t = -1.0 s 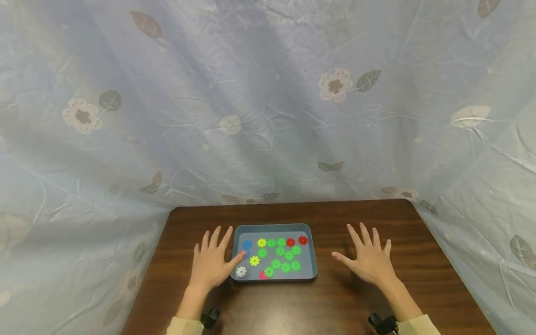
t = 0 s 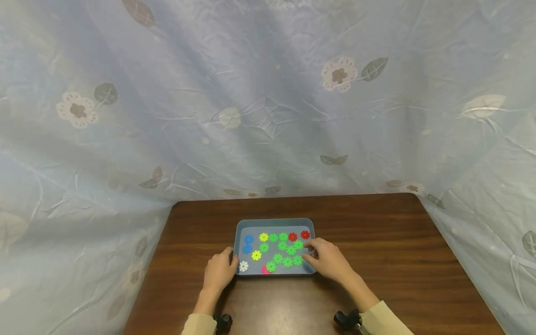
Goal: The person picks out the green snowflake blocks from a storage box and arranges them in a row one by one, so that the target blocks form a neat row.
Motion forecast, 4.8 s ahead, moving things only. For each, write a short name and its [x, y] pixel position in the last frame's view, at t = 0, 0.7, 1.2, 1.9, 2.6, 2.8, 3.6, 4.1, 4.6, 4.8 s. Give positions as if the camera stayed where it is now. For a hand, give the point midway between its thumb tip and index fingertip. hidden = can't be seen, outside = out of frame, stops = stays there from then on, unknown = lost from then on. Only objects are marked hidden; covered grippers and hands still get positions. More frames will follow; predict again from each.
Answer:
blue-gray storage tray: [276, 248] [276, 248] [276, 248] [276, 246] [271, 236] stops
green snowflake block: [287, 262] [287, 262] [285, 260] [248, 291] stops
green snowflake block: [277, 259] [277, 259] [277, 259] [277, 259] [277, 259] [277, 259] [277, 259] [277, 259] [266, 243] [267, 244]
right hand: [302, 251] [287, 262] [284, 260] [248, 288] [245, 288] [246, 288] [259, 254] [271, 242] stops

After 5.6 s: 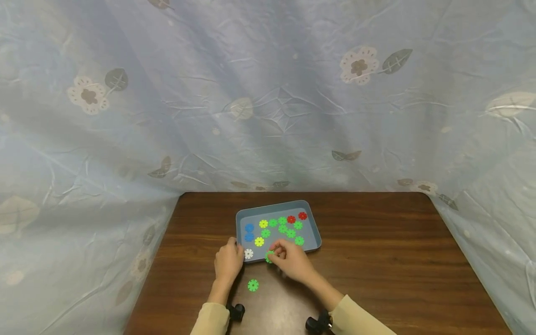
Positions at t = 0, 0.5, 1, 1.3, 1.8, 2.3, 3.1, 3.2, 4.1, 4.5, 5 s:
green snowflake block: [270, 257] [265, 284] stops
green snowflake block: [276, 251] [276, 251] [276, 251] [276, 251] [276, 251] [276, 251] [274, 248] [274, 248] [273, 257] [276, 274] [276, 285]
right hand: [268, 253] [264, 280] [263, 281] [263, 274] [271, 244] [273, 243] [275, 250] [275, 249] [274, 253] [278, 270] [277, 281]

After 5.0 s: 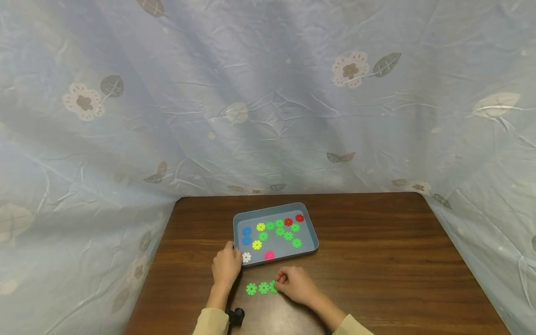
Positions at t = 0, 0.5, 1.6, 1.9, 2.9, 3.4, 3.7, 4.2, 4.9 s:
green snowflake block: [263, 236] [263, 236] [263, 236] [263, 236] [263, 237] [262, 238] [263, 246] [276, 270] [284, 287]
right hand: [275, 284] [274, 283] [266, 237] [264, 236] [264, 236] [262, 235] [264, 243] [278, 266] [286, 282]

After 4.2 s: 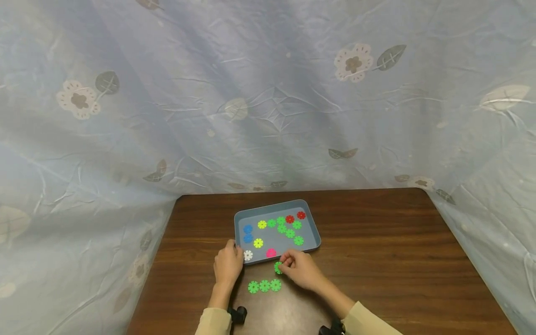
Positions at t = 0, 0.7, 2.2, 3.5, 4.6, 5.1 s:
green snowflake block: [278, 268] [286, 285] stops
green snowflake block: [290, 233] [290, 233] [291, 233] [290, 236] [298, 284] [297, 286]
right hand: [279, 264] [288, 280] [287, 231] [289, 233] [298, 280] [297, 281]

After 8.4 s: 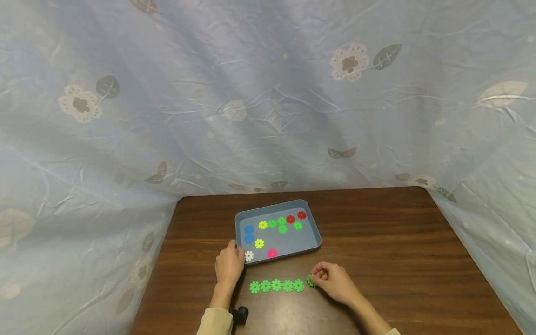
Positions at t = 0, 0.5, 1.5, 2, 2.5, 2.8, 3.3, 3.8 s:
green snowflake block: [282, 229] [282, 229] [282, 229] [282, 229] [282, 228] [282, 227] [287, 232] [309, 253]
right hand: [309, 275] [308, 280] [289, 234] [281, 227] [280, 228] [282, 227] [289, 229] [310, 251]

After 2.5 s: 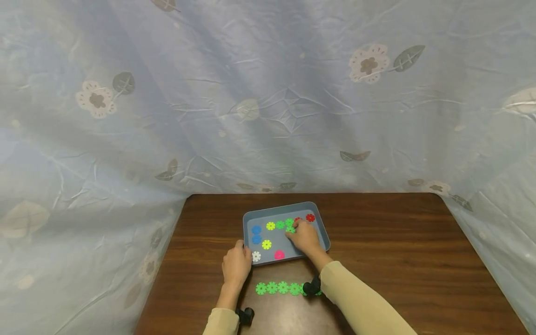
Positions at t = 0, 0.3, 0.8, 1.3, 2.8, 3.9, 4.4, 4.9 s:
green snowflake block: [291, 230] [291, 229] [296, 234] [318, 257] [330, 288] hidden hidden hidden
right hand: [289, 230] [290, 229] [298, 232] [319, 254] [327, 275] [302, 223] [303, 226] [302, 229]

